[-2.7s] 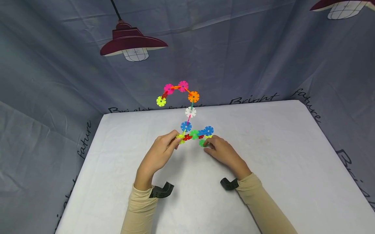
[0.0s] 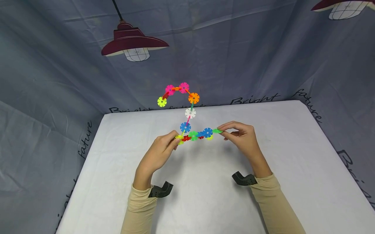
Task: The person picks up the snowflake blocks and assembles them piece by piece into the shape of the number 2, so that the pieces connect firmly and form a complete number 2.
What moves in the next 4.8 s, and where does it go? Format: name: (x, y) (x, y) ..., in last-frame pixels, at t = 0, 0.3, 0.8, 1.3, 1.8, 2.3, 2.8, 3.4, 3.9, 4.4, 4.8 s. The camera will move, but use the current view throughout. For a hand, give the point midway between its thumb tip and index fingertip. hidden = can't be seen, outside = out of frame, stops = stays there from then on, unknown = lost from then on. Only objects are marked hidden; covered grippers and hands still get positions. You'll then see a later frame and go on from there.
multicolored snowflake block assembly shaped like a 2: (190, 113) (190, 113) (190, 113) (192, 115) (193, 117) (190, 115) (191, 117) (193, 119) (188, 123) (189, 138) (188, 141)
green snowflake block: (217, 131) (216, 132) (214, 134) (215, 135) (214, 137) (213, 135) (213, 138) (214, 139) (211, 139) (206, 147) (205, 151)
left hand: (182, 143) (182, 143) (181, 143) (182, 144) (182, 145) (181, 144) (181, 146) (181, 147) (178, 150) (178, 159) (179, 154)
right hand: (224, 132) (223, 133) (222, 135) (223, 138) (222, 138) (221, 138) (222, 139) (221, 141) (216, 140) (209, 150) (209, 153)

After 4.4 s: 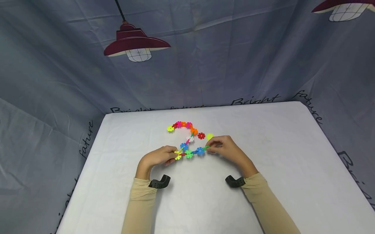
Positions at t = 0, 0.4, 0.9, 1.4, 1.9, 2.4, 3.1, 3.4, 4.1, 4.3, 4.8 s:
neon yellow snowflake block: (210, 136) (210, 136) (210, 136) (210, 136) (210, 136) (210, 136) (210, 136) (210, 140) (211, 150) (211, 151) (209, 152)
left hand: (179, 159) (180, 154) (198, 155) (199, 154) (200, 154) (192, 154) (203, 153) (211, 154) stops
right hand: (210, 150) (210, 153) (209, 154) (210, 153) (210, 153) (209, 154) (215, 140) (215, 141) (217, 150) (217, 150) (214, 152)

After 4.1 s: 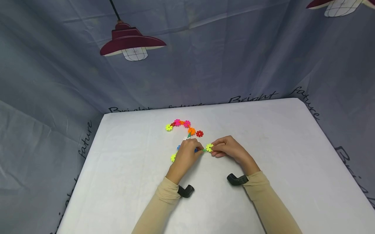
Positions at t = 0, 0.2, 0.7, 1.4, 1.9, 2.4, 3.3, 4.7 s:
red snowflake block: (200, 133) (200, 133) (200, 133) (199, 133) (214, 146) (215, 150) (215, 149) (216, 152)
left hand: (207, 151) (207, 151) (207, 152) (206, 154) (205, 153) (206, 153) (206, 153) (186, 155)
right hand: (215, 148) (216, 148) (212, 149) (204, 135) (218, 148) (219, 152) (218, 152) (219, 155)

